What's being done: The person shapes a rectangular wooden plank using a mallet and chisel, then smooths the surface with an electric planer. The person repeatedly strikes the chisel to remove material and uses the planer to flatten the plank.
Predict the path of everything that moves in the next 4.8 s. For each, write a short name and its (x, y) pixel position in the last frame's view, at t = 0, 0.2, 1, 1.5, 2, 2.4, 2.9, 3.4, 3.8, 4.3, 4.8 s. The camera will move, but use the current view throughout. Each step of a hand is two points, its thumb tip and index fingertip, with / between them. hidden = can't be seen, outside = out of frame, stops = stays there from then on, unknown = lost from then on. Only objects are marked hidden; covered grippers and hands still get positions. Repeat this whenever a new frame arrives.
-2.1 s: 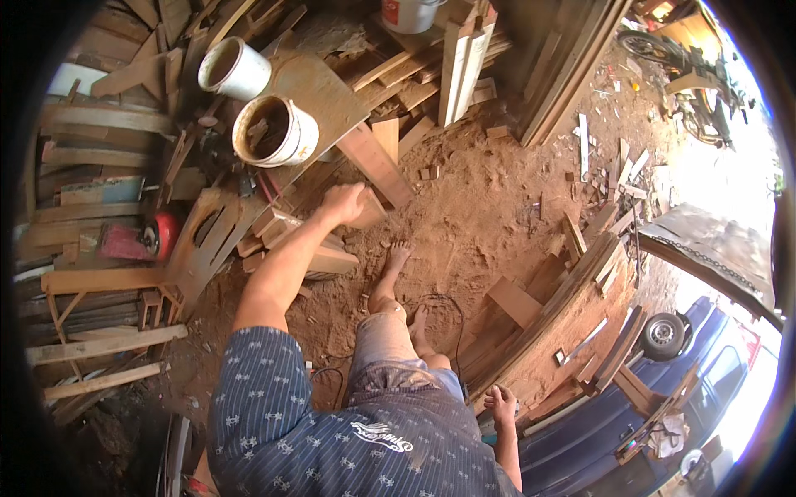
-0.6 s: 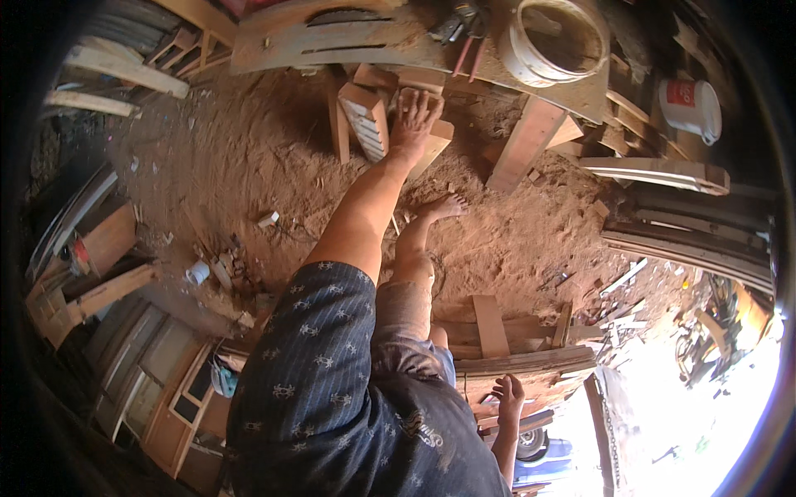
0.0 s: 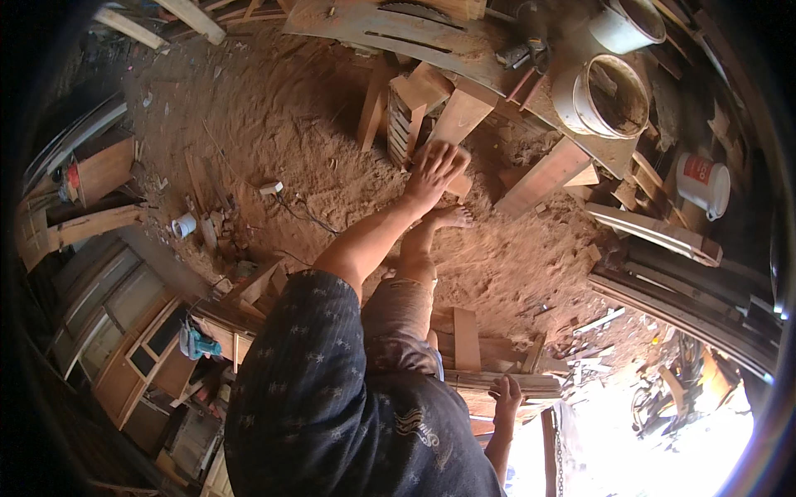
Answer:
dark weathered wooden plank: (475, 439) (475, 439) (475, 439) (475, 439) (475, 439) (475, 439) (475, 439) (475, 439) (474, 438) (449, 481) (448, 472)
light planed wooden block: (450, 171) (459, 147) (452, 155) (453, 157) (432, 154) (439, 161) stops
left hand: (446, 180)/(465, 160) (450, 138)/(472, 116) (465, 127)/(466, 86) (467, 152)/(474, 104) (429, 139)/(436, 92) (454, 145)/(459, 110) (484, 231)/(483, 210) (463, 331)/(476, 311) (409, 323)/(419, 300) (452, 363)/(467, 348) (453, 446)/(441, 434)
right hand: (505, 379)/(503, 375) (511, 380)/(510, 376) (498, 381)/(496, 377) (497, 380)/(494, 376) (483, 392)/(481, 387) (464, 390)/(463, 384) (430, 398)/(429, 392) (442, 439)/(442, 430) (448, 433)/(449, 425) (439, 464)/(434, 471) (431, 454)/(438, 461)

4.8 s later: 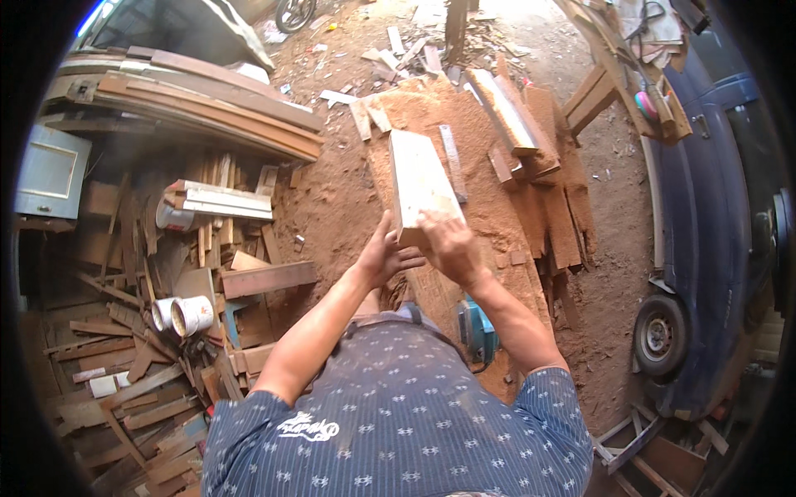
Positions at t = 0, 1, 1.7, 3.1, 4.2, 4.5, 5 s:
dark weathered wooden plank: (423, 184) (376, 196) (340, 179) (355, 184) (348, 158) (349, 163) (371, 199)
left hand: (392, 217)/(420, 230) (369, 232)/(398, 249) (328, 217)/(366, 233) (349, 235)/(370, 250) (351, 204)/(370, 216) (353, 208)/(365, 216) (376, 222)/(376, 236)
right hand: (423, 238)/(422, 219) (391, 222)/(396, 226) (449, 207)/(479, 192) (419, 189)/(436, 192) (382, 144)/(399, 137) (387, 151)/(400, 149) (427, 233)/(436, 236)

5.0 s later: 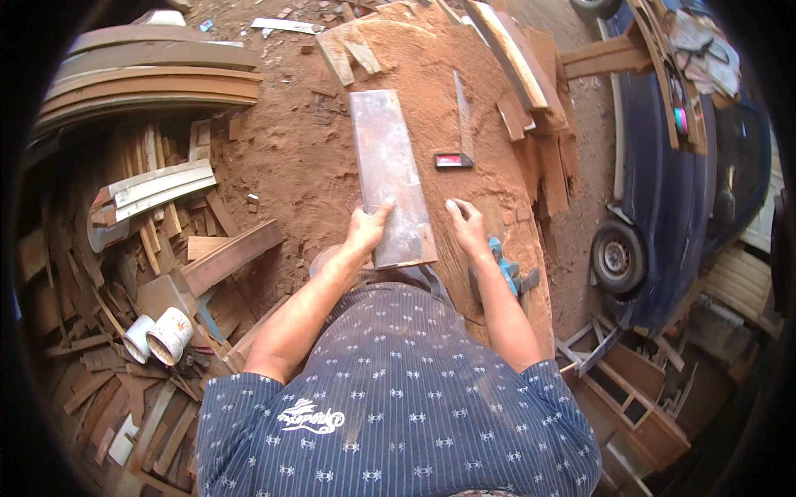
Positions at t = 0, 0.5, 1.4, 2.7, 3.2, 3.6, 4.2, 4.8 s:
dark weathered wooden plank: (391, 178) (427, 200) (469, 259) (497, 306) (510, 315) (490, 311) (491, 315) (482, 289)
wooden-handled hatchet: (529, 282) (529, 282) (529, 282) (514, 287) (505, 347) (492, 323) (502, 343) (487, 309)
teal electric planer: (500, 271) (500, 271) (498, 277) (507, 365) stops
left hand: (391, 199)/(381, 207) (410, 227)/(409, 227) (486, 280)/(462, 224) (497, 308)/(492, 260) (507, 320)/(494, 284) (479, 324)/(455, 286) (479, 323)/(467, 283) (483, 291)/(464, 229)
right hand: (449, 205)/(451, 202) (449, 270)/(443, 251) (491, 265)/(509, 257) (507, 289)/(517, 281) (495, 359)/(497, 337) (483, 339)/(484, 323) (497, 368)/(495, 349) (472, 330)/(474, 314)

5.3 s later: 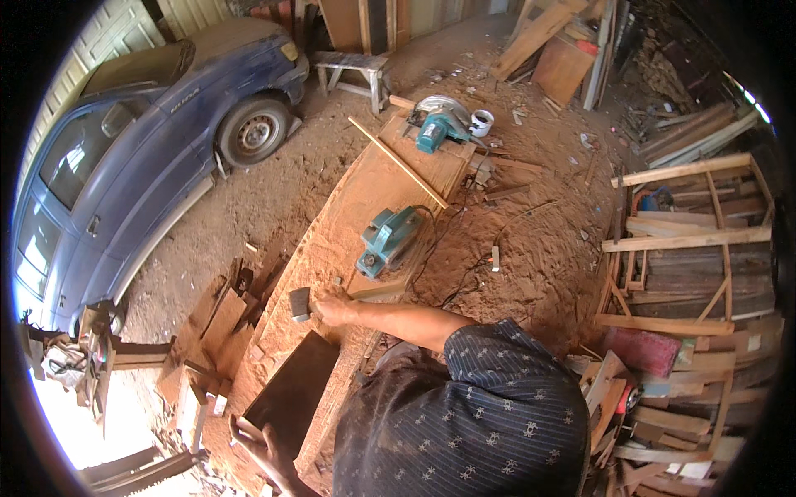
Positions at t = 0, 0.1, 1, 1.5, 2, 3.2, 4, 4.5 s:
dark weathered wooden plank: (292, 390) (291, 384) (297, 377) (291, 380) (296, 377) (295, 389) (286, 384) (302, 376)
wooden-handled hatchet: (333, 299) (341, 291) (341, 291) (341, 291) (341, 291) (311, 371) (323, 365) (345, 306)
left hand: (264, 424)/(229, 414) (268, 408)/(232, 397) (283, 403)/(247, 386) (275, 400)/(241, 384) (277, 399)/(233, 382) (322, 399)/(281, 395) (310, 394)/(266, 386) (309, 391)/(268, 365)
right hand: (315, 323)/(316, 311) (301, 328)/(302, 317) (310, 340)/(314, 341) (308, 344)/(311, 339) (323, 332)/(326, 327) (317, 373)/(333, 383) (319, 364)/(336, 377) (333, 311)/(345, 297)

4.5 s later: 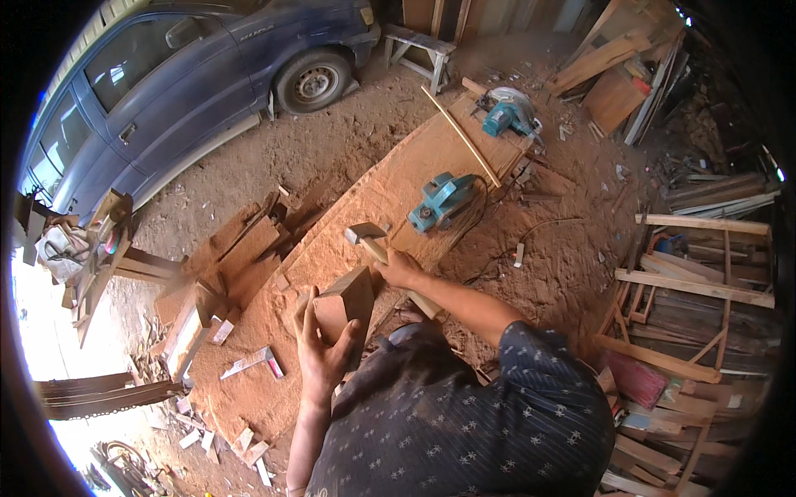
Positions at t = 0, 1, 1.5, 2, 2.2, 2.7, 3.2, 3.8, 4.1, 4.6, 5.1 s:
dark weathered wooden plank: (347, 311) (306, 287) (313, 290) (336, 284) (331, 297) (326, 319) stops
wooden-handled hatchet: (386, 261) (371, 254) (371, 254) (371, 254) (371, 254) (375, 263) (391, 269) (373, 278) (379, 287) (383, 294) (380, 293)
left hand: (351, 327)/(311, 294) (308, 310)/(275, 295) (272, 296)/(255, 251) (322, 388)/(322, 364) (344, 398)/(319, 371) (324, 393)/(302, 372) (327, 376)/(308, 365) stops
right hand: (372, 263)/(385, 253) (337, 308)/(336, 257) (318, 275)/(312, 280) (371, 221)/(334, 228) (357, 235)/(326, 244) (369, 277)/(377, 253) (384, 273)/(379, 268) (358, 281)/(368, 285) (364, 290)/(372, 289) stops

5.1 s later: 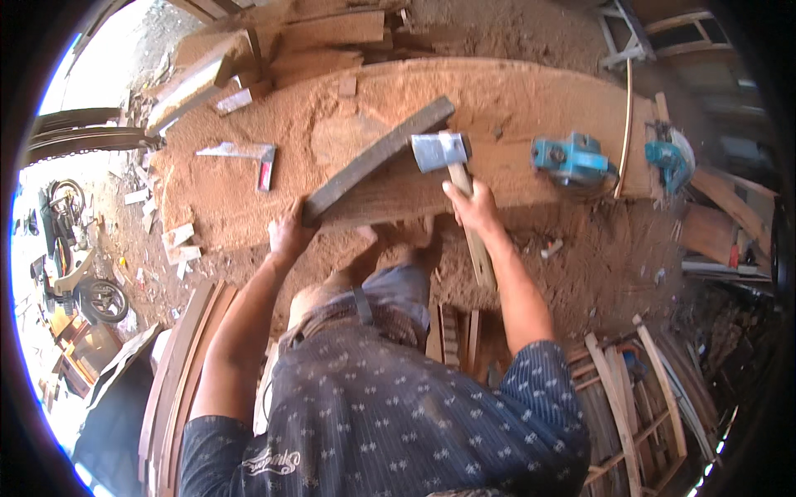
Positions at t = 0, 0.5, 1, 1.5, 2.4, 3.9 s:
dark weathered wooden plank: (377, 158) (369, 153) (360, 155) (361, 153) (372, 149) (376, 146)
wooden-handled hatchet: (459, 186) (456, 195) (452, 180) (454, 179) (503, 128) (362, 208)
right hand: (447, 178)/(452, 184) (443, 190)/(449, 194) (437, 172)/(445, 177) (444, 172)/(450, 168) (469, 129)/(470, 131) (359, 221)/(371, 215)

